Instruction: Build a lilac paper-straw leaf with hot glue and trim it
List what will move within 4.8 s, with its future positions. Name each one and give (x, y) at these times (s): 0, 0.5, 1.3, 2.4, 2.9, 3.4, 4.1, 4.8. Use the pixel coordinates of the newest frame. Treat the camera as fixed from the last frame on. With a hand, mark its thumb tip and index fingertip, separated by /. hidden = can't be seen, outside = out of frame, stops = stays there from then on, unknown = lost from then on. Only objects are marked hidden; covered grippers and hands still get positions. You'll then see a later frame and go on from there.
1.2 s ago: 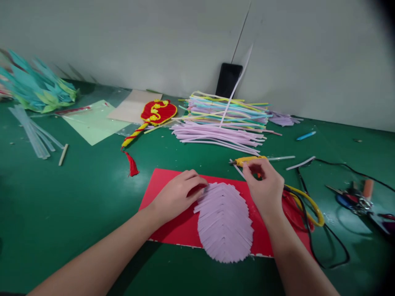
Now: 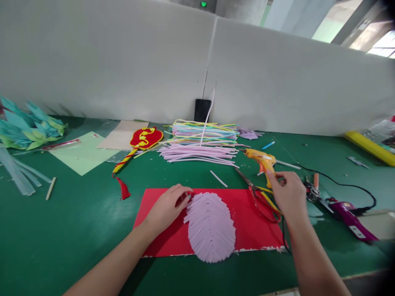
short lilac paper straw: (218, 178) (218, 178) (215, 176) (219, 170) (222, 170) (218, 170) (208, 175) (209, 175)
yellow hot glue gun: (265, 161) (242, 170) stops
left hand: (187, 196)/(193, 195) (187, 197)/(193, 196) (187, 196)/(192, 196) (190, 196)/(196, 191) (220, 182)/(222, 186) (207, 159)/(210, 165) (201, 178)/(203, 179) (202, 181)/(203, 181)
right hand: (269, 172)/(272, 177) (246, 175)/(251, 181) (224, 180)/(223, 184) (223, 180)/(222, 181) (219, 181)/(222, 180) (219, 181)/(221, 180) (214, 184)/(211, 184) (216, 182)/(215, 184)

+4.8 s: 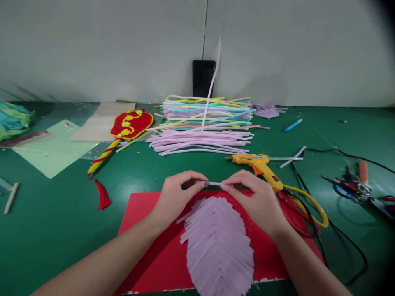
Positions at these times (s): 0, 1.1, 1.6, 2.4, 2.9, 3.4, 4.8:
short lilac paper straw: (215, 183) (216, 194) (217, 192) (217, 190) (219, 190) (229, 164) (240, 157)
left hand: (204, 184)/(206, 182) (209, 193)/(212, 194) (210, 194)/(213, 194) (207, 189)/(210, 193) (208, 190)/(209, 193) (210, 190)/(204, 195) (208, 199)/(210, 198)
right hand: (225, 186)/(223, 188) (223, 193)/(218, 198) (223, 192)/(222, 196) (224, 191)/(222, 197) (220, 192)/(219, 196) (240, 173)/(239, 175) (250, 167)/(248, 169)

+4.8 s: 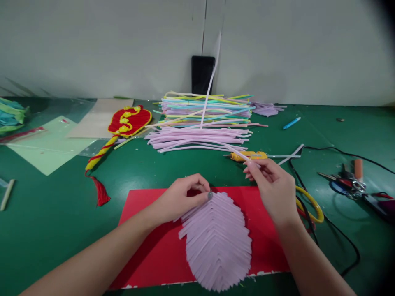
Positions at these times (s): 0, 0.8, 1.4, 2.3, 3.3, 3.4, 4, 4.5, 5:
lilac paper-straw leaf: (218, 241) (214, 216) (214, 212) (214, 214) (214, 214) (214, 213) (214, 215) (216, 219) (213, 238)
short lilac paper straw: (238, 154) (224, 166) (218, 173) (219, 173) (219, 173) (219, 173) (219, 172) (225, 166) (218, 171)
left hand: (206, 195)/(208, 194) (203, 185)/(206, 174) (203, 181)/(204, 170) (202, 183)/(208, 171) (202, 182)/(206, 170) (202, 182)/(206, 170) (202, 184)/(207, 172) (204, 187)/(209, 172) (200, 185)/(198, 171)
right hand: (249, 164)/(246, 165) (239, 172)/(237, 177) (233, 178)/(233, 184) (234, 177)/(233, 183) (234, 178)/(233, 184) (233, 177)/(233, 184) (235, 175)/(233, 182) (239, 172)/(235, 177) (233, 174)/(230, 179)

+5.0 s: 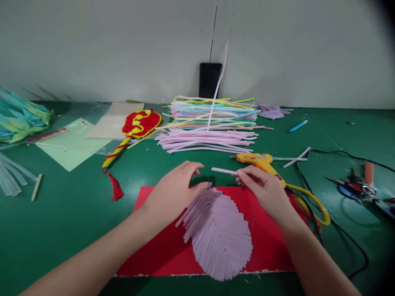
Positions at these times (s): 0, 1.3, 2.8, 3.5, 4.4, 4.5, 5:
short lilac paper straw: (225, 171) (221, 166) (231, 179) (221, 168) (220, 167) (220, 167) (223, 174)
scissors with red and yellow handles: (296, 197) (296, 197) (213, 171) (208, 166) (207, 166) stops
left hand: (207, 183)/(205, 171) (207, 174)/(206, 180) (214, 181)/(210, 188) (206, 174)/(204, 182) (203, 173)/(204, 179) (203, 173)/(204, 179) (206, 176)/(206, 182)
right hand: (239, 174)/(236, 179) (305, 197)/(311, 195) (241, 169)/(237, 166) (252, 168)/(244, 162) (244, 177)/(243, 160) (244, 177)/(243, 160) (245, 188)/(251, 172)

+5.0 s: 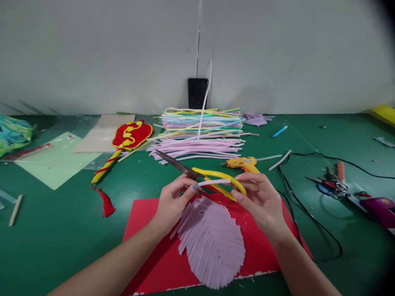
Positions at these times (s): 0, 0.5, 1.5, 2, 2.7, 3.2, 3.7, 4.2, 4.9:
short lilac paper straw: (214, 183) (213, 180) (212, 177) (213, 179) (212, 176) (205, 170) (205, 170) (212, 176) (218, 185)
left hand: (198, 186)/(199, 192) (199, 186)/(199, 192) (196, 183)/(197, 191) (198, 185)/(198, 191) (196, 185)/(197, 191) (192, 181)/(194, 186) (192, 181)/(194, 186) (197, 185)/(198, 191) (200, 189)/(202, 194)
right hand: (233, 195)/(238, 180) (235, 187)/(237, 174) (233, 189)/(229, 174) (233, 181)/(230, 173) (238, 175)/(226, 181) (235, 179)/(228, 174) (235, 178)/(230, 171) (241, 173)/(237, 178) (223, 188)/(220, 175)

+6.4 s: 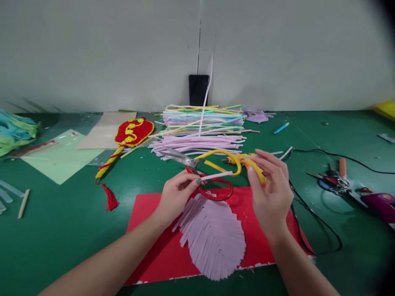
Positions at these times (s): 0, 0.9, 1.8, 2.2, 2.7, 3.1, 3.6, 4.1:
short lilac paper straw: (216, 176) (215, 174) (222, 124) (204, 116) (214, 137) (218, 146) (216, 149) (208, 151)
scissors with red and yellow handles: (194, 164) (192, 163) (264, 156) (242, 167) (238, 175) (239, 172) (235, 172) (230, 173)
left hand: (200, 180)/(203, 182) (199, 178)/(201, 181) (194, 140)/(199, 144) (178, 133)/(182, 137) (195, 149)/(198, 153) (199, 155)/(200, 160) (198, 156)/(199, 162) (195, 155)/(195, 163)
right hand: (251, 172)/(251, 159) (236, 179)/(229, 168) (239, 170)/(244, 168) (258, 205)/(225, 181) (231, 193)/(230, 195) (236, 183)/(234, 195) (230, 184)/(234, 195) (227, 180)/(236, 200)

